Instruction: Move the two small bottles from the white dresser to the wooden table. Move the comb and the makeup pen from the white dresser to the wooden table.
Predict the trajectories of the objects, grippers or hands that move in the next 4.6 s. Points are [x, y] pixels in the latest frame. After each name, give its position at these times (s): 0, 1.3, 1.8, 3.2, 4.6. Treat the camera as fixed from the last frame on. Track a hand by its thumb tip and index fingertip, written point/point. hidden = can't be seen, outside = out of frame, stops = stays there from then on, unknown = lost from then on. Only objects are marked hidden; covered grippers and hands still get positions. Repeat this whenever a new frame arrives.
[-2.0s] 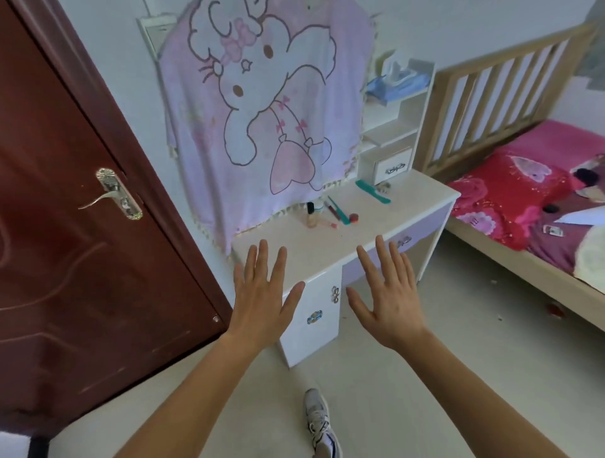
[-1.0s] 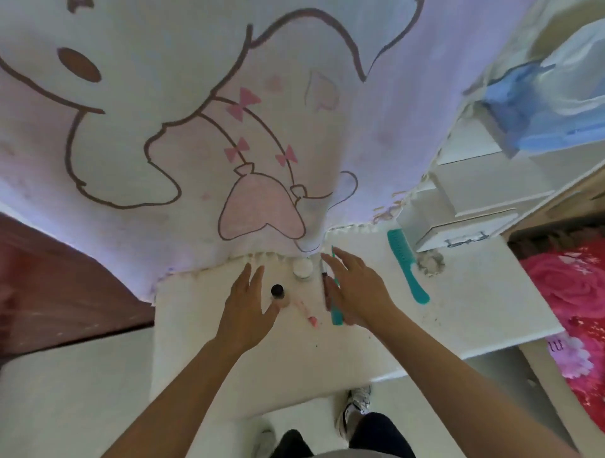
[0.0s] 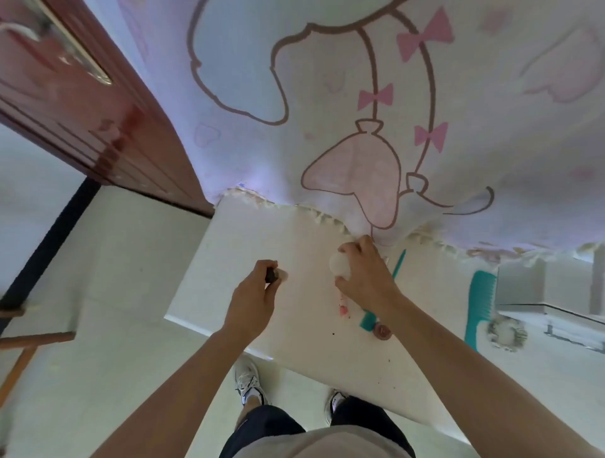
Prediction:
beige foundation bottle with black cap: [275, 276] outside outside outside hidden
small white-lidded jar: [340, 264] outside outside outside hidden
left hand: [277, 279]/[274, 265] outside outside outside outside
right hand: [337, 277]/[341, 248] outside outside outside outside

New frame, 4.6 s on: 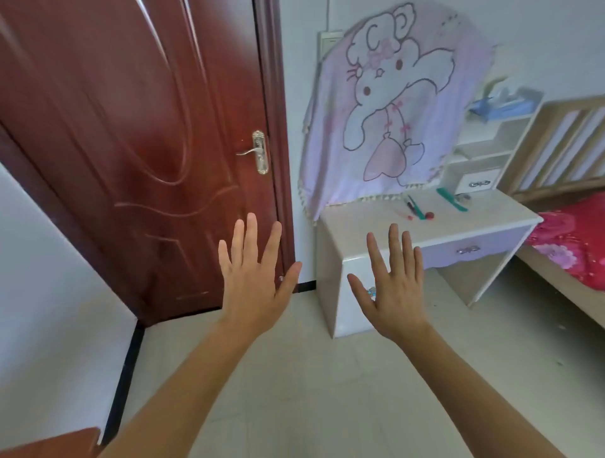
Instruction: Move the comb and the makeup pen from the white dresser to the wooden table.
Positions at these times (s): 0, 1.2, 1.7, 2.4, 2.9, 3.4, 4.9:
teal wide-tooth comb: [452, 199] [452, 199] [452, 199] [444, 199] [427, 182] [397, 171] outside
dark red makeup pen with silver cap: [410, 207] [410, 207] [410, 207] [411, 203] [406, 180] [400, 188] outside
left hand: [293, 263]/[274, 226] [439, 173]/[432, 157] [431, 193]/[419, 188] [415, 205]/[411, 205] [410, 185]/[406, 183] [403, 195]/[398, 192] outside
right hand: [354, 274]/[373, 236] [485, 179]/[497, 165] [465, 191]/[463, 189] [452, 207]/[451, 204] [439, 184]/[436, 186] [406, 181]/[402, 183] outside

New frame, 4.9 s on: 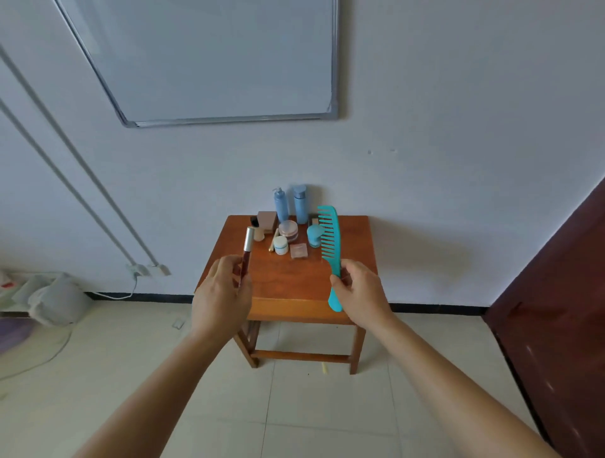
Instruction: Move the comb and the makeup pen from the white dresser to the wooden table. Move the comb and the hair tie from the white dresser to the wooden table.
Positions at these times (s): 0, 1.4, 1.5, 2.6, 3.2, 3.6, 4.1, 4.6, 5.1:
teal wide-tooth comb: [333, 257] [253, 250] [262, 249] stops
dark red makeup pen with silver cap: [246, 255] [232, 247] [234, 247] stops
left hand: [248, 274]/[241, 262] [233, 252]/[230, 248] [235, 251]/[231, 247] [268, 201]/[276, 187] outside/[448, 432] unknown
right hand: [329, 275]/[332, 267] [255, 268]/[256, 253] [253, 265]/[259, 249] [300, 227]/[322, 213] unknown

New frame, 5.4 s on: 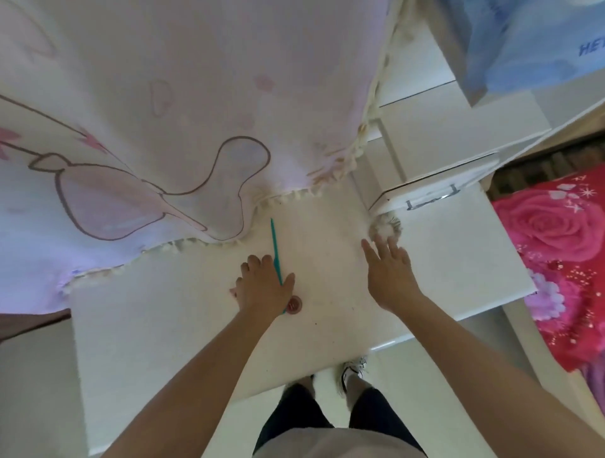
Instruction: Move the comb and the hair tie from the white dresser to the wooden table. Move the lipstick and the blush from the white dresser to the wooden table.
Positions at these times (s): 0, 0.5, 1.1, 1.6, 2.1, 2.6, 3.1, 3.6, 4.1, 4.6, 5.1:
teal rat-tail comb: [277, 263] [271, 247] [76, 454] hidden hidden hidden outside outside outside stops
cream scrunchie hair tie: [385, 229] [345, 245] [159, 341] outside hidden outside outside outside outside stops
left hand: [290, 272]/[268, 264] [267, 262]/[263, 259] outside/[66, 455] unknown
right hand: [375, 271]/[367, 238] [354, 256]/[338, 245] [179, 346]/[159, 352] outside unknown

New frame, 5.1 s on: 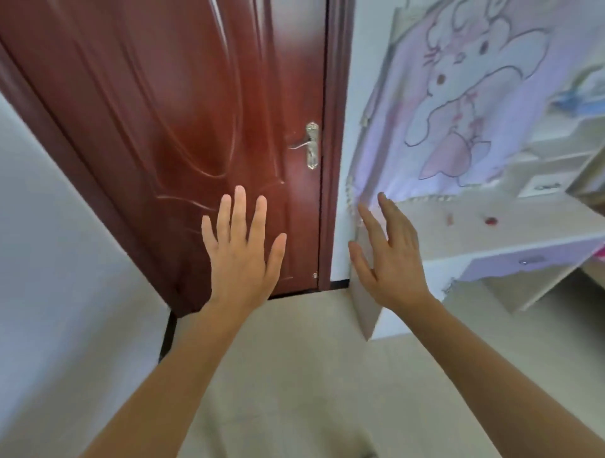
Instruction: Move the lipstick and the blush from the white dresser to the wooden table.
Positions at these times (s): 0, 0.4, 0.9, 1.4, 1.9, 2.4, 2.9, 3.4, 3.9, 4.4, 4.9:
small round red blush pot: [491, 221] [491, 221] [491, 221] [491, 221] [491, 221] [498, 211] [458, 165] [452, 228] [416, 382] outside outside
left hand: [279, 234]/[259, 202] [477, 223]/[461, 191] [501, 213]/[490, 192] [483, 177]/[476, 163] [467, 209]/[456, 199] [459, 207]/[456, 199] [450, 168]/[443, 155] [507, 271]/[491, 255] outside outside outside
right hand: [356, 240]/[365, 206] [528, 234]/[551, 203] [561, 230]/[589, 204] [539, 191]/[557, 172] [498, 217]/[498, 203] [498, 211]/[498, 208] [463, 168]/[459, 163] [462, 232]/[449, 226] [431, 390]/[406, 383] outside/[159, 456] outside

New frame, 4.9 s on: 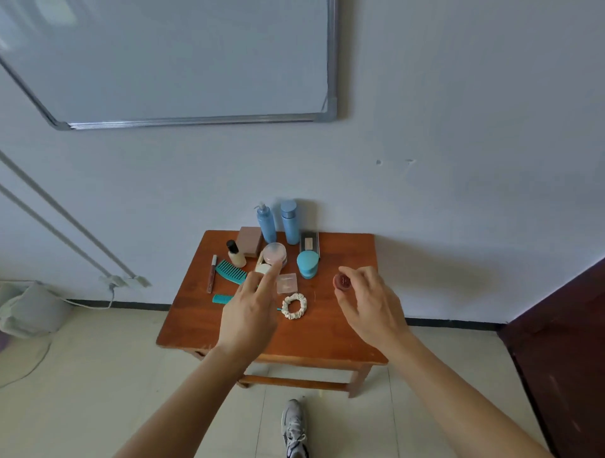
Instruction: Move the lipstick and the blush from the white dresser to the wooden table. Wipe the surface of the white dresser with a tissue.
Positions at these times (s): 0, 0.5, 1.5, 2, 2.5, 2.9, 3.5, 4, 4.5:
slim pink lipstick tube: hidden [311, 254] [320, 273] [324, 255] hidden hidden hidden hidden hidden
small round red blush pot: [342, 281] [351, 248] [337, 264] [337, 264] [337, 264] hidden hidden hidden hidden
left hand: [272, 300]/[276, 260] [308, 267]/[308, 257] [318, 279]/[309, 277] [297, 188]/[284, 170] [436, 256]/[445, 234] unknown
right hand: [338, 289]/[344, 269] [348, 254]/[354, 241] [342, 270]/[342, 249] [350, 190]/[355, 174] [510, 335]/[545, 323] unknown

